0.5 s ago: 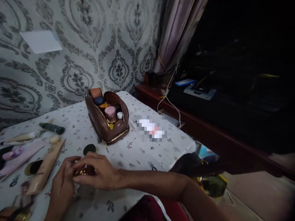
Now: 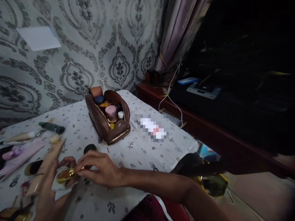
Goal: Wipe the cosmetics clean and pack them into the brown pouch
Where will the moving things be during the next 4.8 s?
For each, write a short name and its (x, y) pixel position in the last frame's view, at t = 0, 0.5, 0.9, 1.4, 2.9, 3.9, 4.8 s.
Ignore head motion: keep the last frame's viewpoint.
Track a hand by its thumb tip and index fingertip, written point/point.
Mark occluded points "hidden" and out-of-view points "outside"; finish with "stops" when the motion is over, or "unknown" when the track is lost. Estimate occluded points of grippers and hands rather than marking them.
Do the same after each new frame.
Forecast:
slim gold cosmetic bottle: (69, 174) (71, 164) (117, 113) (118, 115) (115, 120) (113, 122) hidden
white wipe: hidden (82, 188) (110, 150) hidden hidden hidden hidden
right hand: (75, 174)/(74, 173) (80, 166)/(82, 161) (124, 115)/(129, 110) (121, 113)/(120, 110) (116, 118)/(116, 118) (118, 122)/(117, 124) (114, 124)/(116, 126)

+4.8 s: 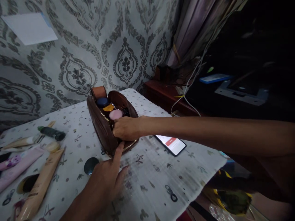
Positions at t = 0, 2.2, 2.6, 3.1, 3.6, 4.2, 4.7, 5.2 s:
gold bottle with black collar: outside outside outside outside outside (73, 206) (78, 191) (70, 220)
white wipe: hidden hidden hidden outside outside (63, 209) (69, 214) outside
left hand: (124, 164)/(123, 143) outside outside outside (39, 199)/(52, 206) (64, 184)/(70, 188) (73, 183)/(76, 187) (71, 185)/(80, 179)
right hand: (120, 135)/(122, 137) (85, 203)/(90, 205) outside outside (58, 213)/(70, 200) (70, 210)/(64, 209) (68, 204)/(75, 196) outside

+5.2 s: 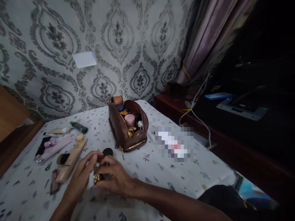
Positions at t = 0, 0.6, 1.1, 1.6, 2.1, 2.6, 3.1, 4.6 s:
gold bottle with black collar: (97, 177) (99, 160) (107, 152) (110, 155) (108, 163) (108, 167) (103, 172) (103, 161)
white wipe: (91, 178) (89, 177) (97, 170) (101, 175) (105, 159) (107, 159) (100, 155) (96, 156)
left hand: (100, 155)/(103, 156) (91, 152)/(96, 161) (97, 148)/(103, 151) (98, 154)/(103, 157) (101, 158)/(104, 151) (104, 162)/(109, 149) (97, 155)/(101, 148) (98, 158)/(103, 151)
right hand: (92, 186)/(93, 179) (102, 160)/(104, 154) (109, 151)/(110, 143) (112, 151)/(111, 146) (110, 154)/(110, 155) (106, 159)/(103, 153) (100, 174)/(97, 161) (105, 158)/(105, 151)

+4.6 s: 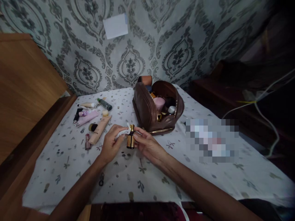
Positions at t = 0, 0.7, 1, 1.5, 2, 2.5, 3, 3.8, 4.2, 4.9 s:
gold bottle with black collar: (131, 138) (137, 135) (135, 137) (129, 140) (133, 136) (133, 136) (129, 138) (190, 95) (177, 91) (170, 96)
white wipe: (123, 132) (128, 139) (127, 138) (119, 131) (125, 136) (125, 136) (120, 132) (164, 138) hidden hidden
left hand: (124, 134)/(130, 129) (128, 142)/(135, 139) (128, 140)/(134, 137) (122, 130)/(125, 127) (128, 138)/(134, 134) (127, 139)/(133, 136) (123, 132)/(126, 129) (163, 138)/(161, 118) (162, 136)/(165, 114) (155, 138)/(167, 116)
right hand: (133, 135)/(131, 129) (138, 129)/(138, 129) (136, 131)/(135, 129) (128, 141)/(127, 133) (134, 134)/(134, 130) (135, 133)/(133, 129) (130, 140)/(130, 133) (183, 103)/(194, 84) (175, 97)/(178, 83) (172, 99)/(167, 93)

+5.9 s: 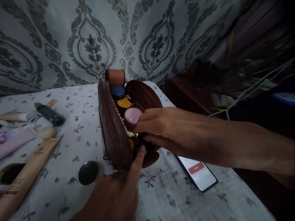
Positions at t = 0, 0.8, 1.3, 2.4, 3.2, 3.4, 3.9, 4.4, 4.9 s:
round jar with dark green lid: (89, 173) (89, 173) (87, 175) (96, 178) (83, 193) (79, 213) (136, 123) (133, 136) (131, 137)
white wipe: hidden hidden (73, 181) (84, 185) (63, 207) (67, 214) outside (101, 213) (104, 206)
brown zippered pouch: (129, 125) (129, 137) stops
left hand: (127, 184)/(140, 149) outside/(122, 207) (67, 196)/(79, 174) (82, 191)/(92, 169) (73, 195)/(77, 179) unknown

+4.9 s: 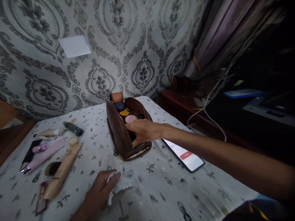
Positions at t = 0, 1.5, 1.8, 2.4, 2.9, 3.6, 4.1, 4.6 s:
white wipe: (118, 184) (118, 183) (118, 183) (118, 183) (119, 184) (127, 169) (148, 155) (142, 153)
left hand: (117, 175)/(117, 175) (118, 172)/(118, 173) (117, 173)/(117, 173) (117, 173)/(116, 173) (118, 172)/(115, 172) (130, 166)/(128, 162) (148, 156)/(142, 135) (143, 152)/(137, 133)
right hand: (133, 146)/(125, 134) (132, 136)/(130, 128) (131, 135)/(130, 126) (136, 140)/(129, 137) (134, 140)/(129, 139) (131, 143)/(125, 140) (129, 137)/(124, 132) unknown

